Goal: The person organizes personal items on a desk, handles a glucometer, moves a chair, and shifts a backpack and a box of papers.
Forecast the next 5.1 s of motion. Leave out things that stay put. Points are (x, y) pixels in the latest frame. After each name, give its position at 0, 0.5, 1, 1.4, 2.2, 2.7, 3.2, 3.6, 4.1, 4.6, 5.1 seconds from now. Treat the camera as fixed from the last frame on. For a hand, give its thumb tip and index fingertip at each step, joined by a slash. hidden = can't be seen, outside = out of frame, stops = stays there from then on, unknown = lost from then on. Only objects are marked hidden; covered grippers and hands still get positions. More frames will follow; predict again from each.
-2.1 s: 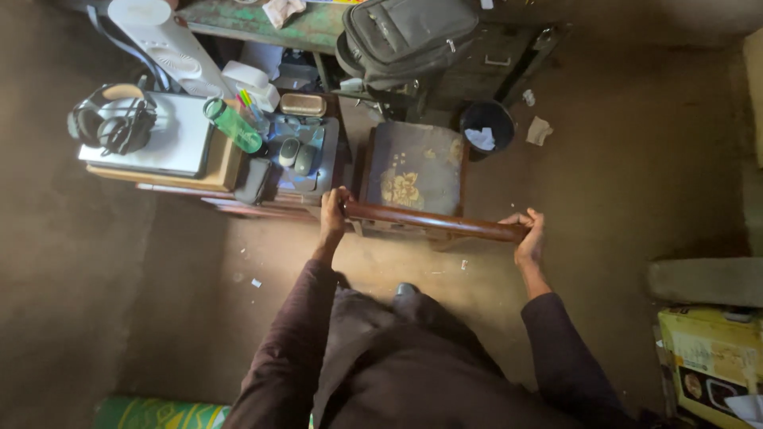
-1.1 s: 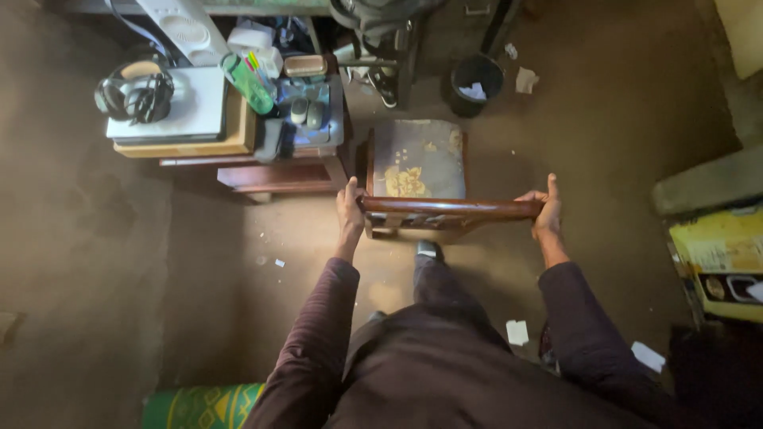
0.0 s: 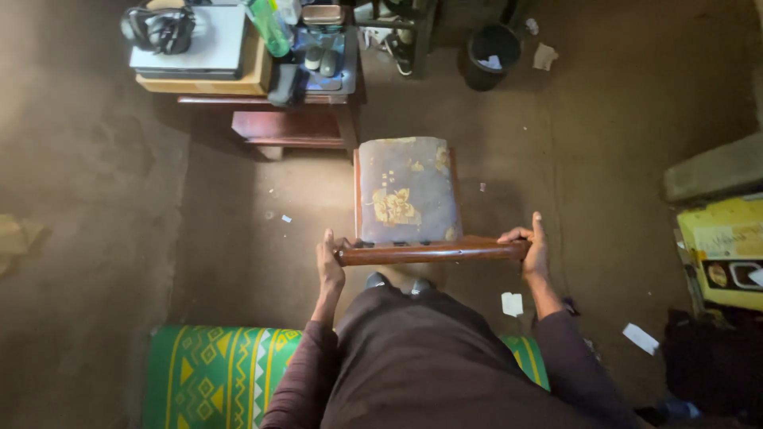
wooden chair with padded seat: (408, 207) (389, 236) (338, 240) (256, 251) (214, 238) (212, 232) (161, 254) (87, 256) (96, 212) (98, 214) (122, 253)
left hand: (325, 232)/(348, 252) (325, 261)/(336, 268) (278, 249)/(292, 280) (177, 258)/(198, 279) (121, 253)/(147, 279) (112, 243)/(147, 272) (42, 252)/(108, 245) outside/(47, 254) (2, 234)/(35, 247) outside/(28, 264) (9, 274)/(42, 292)
right hand: (542, 217)/(507, 240) (525, 255)/(492, 271) (477, 272)/(465, 278) (378, 288)/(365, 294) (325, 282)/(313, 290) (328, 279)/(306, 286) (266, 244)/(261, 249) (222, 248)/(218, 253) (209, 223)/(203, 230) (211, 242)/(205, 253) (241, 296)/(233, 305)

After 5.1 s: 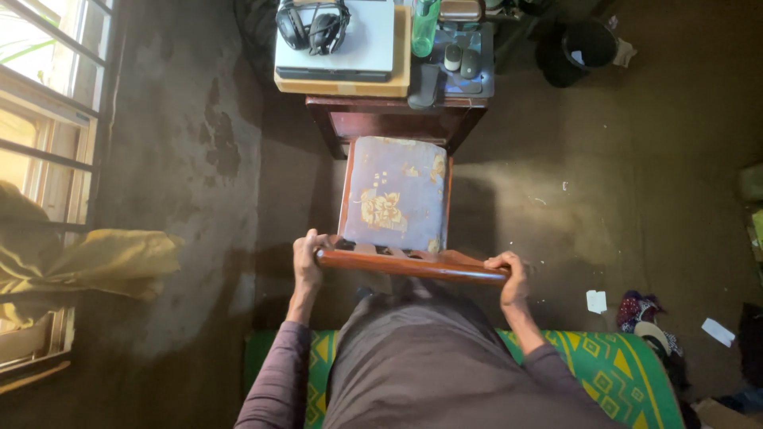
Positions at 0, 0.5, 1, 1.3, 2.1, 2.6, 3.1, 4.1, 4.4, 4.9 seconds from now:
wooden chair with padded seat: (395, 213) (402, 231) (403, 234) (401, 235) (399, 234) (394, 237) (390, 240) (373, 206) stops
left hand: (311, 235)/(325, 254) (318, 254)/(340, 273) (332, 258)/(344, 279) (331, 259)/(344, 276) (319, 251)/(340, 269) (303, 255)/(325, 273) (303, 257)/(318, 287) (325, 221)/(351, 235) (427, 189)/(439, 207) (568, 167)/(571, 184)
right hand: (509, 255)/(495, 265) (520, 245)/(504, 262) (519, 245)/(508, 259) (520, 245)/(508, 259) (520, 248)/(502, 262) (508, 255)/(494, 271) (499, 260)/(488, 273) (525, 224)/(512, 231) (546, 194)/(536, 203) (627, 176)/(617, 186)

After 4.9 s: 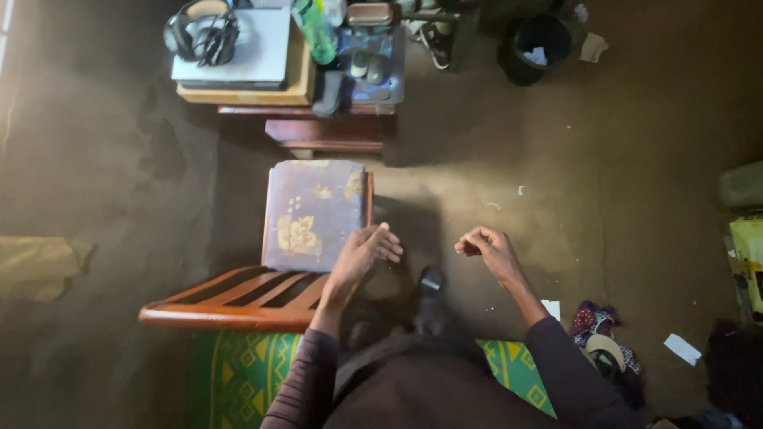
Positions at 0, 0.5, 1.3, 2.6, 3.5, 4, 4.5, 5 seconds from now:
dark grey backpack: hidden outside outside outside outside (523, 19) (461, 52) (414, 122)
left hand: (384, 225)/(395, 240) (449, 166)/(454, 185) outside/(487, 17) outside outside outside outside/(459, 0) (432, 81)/(414, 96)
right hand: (470, 232)/(463, 242) (515, 202)/(508, 204) (546, 40)/(538, 45) outside outside outside outside (478, 41)/(467, 56)

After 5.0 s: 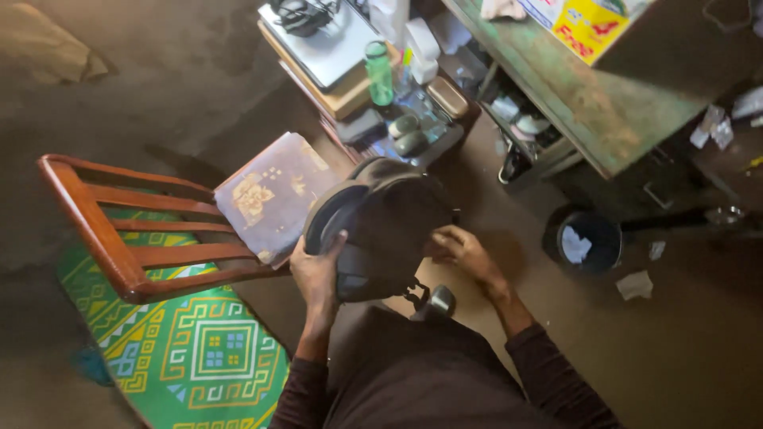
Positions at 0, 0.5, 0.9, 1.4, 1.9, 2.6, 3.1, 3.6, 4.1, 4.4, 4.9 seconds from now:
dark grey backpack: (379, 229) (234, 192) (176, 164) (172, 160) (155, 140) (204, 170) stops
Indomie cardboard box of papers: (587, 21) (587, 21) (587, 21) (587, 21) (587, 21) (587, 21) (587, 21) (587, 21) (587, 21) outside outside
left hand: (343, 232)/(327, 225) (236, 202)/(224, 196) (183, 177)/(161, 199) (195, 195)/(154, 209) (227, 171)/(196, 170) (423, 178)/(425, 177) (478, 172)/(479, 175) (509, 77)/(506, 86) outside outside outside
right hand: (437, 236)/(432, 234) (321, 197)/(322, 196) (294, 170)/(295, 175) (296, 146)/(297, 152) (328, 142)/(327, 147) (450, 183)/(441, 185) (516, 189)/(506, 190) (535, 116)/(524, 119) (628, 16)/(618, 25) outside outside/(638, 17)

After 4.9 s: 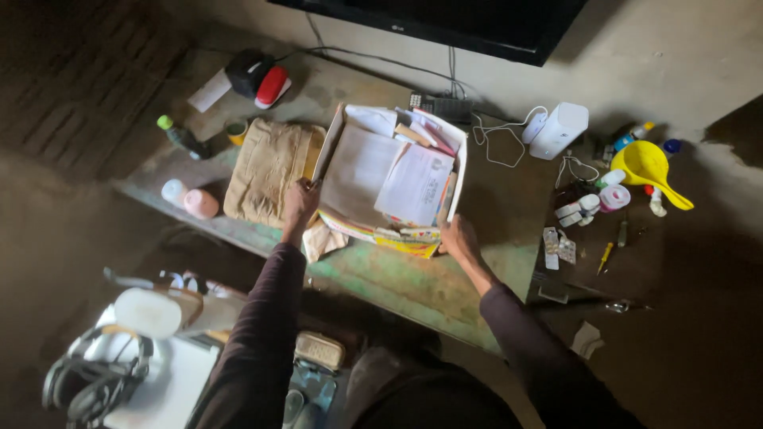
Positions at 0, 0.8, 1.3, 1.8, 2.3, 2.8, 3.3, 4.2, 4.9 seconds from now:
Indomie cardboard box of papers: (389, 176) (392, 192) (472, 199) (466, 206) (464, 211) (515, 214) (547, 206) (513, 224) (513, 224)
left hand: (320, 180)/(311, 184) (322, 191)/(318, 184) (480, 253)/(472, 263) (408, 201)/(402, 201) (403, 208)/(400, 212) (480, 237)/(459, 234) (499, 234)/(480, 226) (340, 240)/(323, 241) (274, 204)/(281, 199)
right hand: (442, 219)/(448, 229) (467, 211)/(471, 206) (540, 158)/(553, 162) (517, 244)/(517, 248) (534, 251)/(538, 251) (583, 252)/(585, 249) (610, 241)/(610, 242) (511, 226)/(507, 220) (408, 273)/(400, 267)

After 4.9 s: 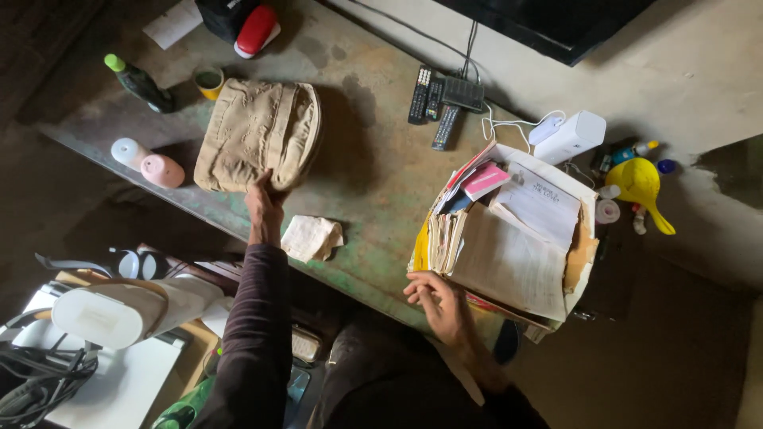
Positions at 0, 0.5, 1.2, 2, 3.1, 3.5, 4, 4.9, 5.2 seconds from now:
tan fabric bag: (258, 135) (258, 164) (416, 186) (526, 215) (535, 188) (535, 188) (535, 188) (535, 188) hidden
left hand: (261, 175)/(270, 168) (236, 136)/(246, 142) (355, 186)/(411, 190) (536, 240)/(506, 218) (498, 282)/(497, 275) (445, 332)/(444, 328) (293, 377)/(302, 369) (180, 323)/(194, 316) (171, 279)/(182, 274)
right hand: (418, 284)/(409, 275) (428, 277)/(420, 268) (491, 267)/(486, 267) (597, 251)/(593, 244) (597, 278)/(587, 261) (467, 335)/(449, 321) (367, 337)/(362, 325) (187, 231)/(181, 210) (122, 195)/(83, 164)

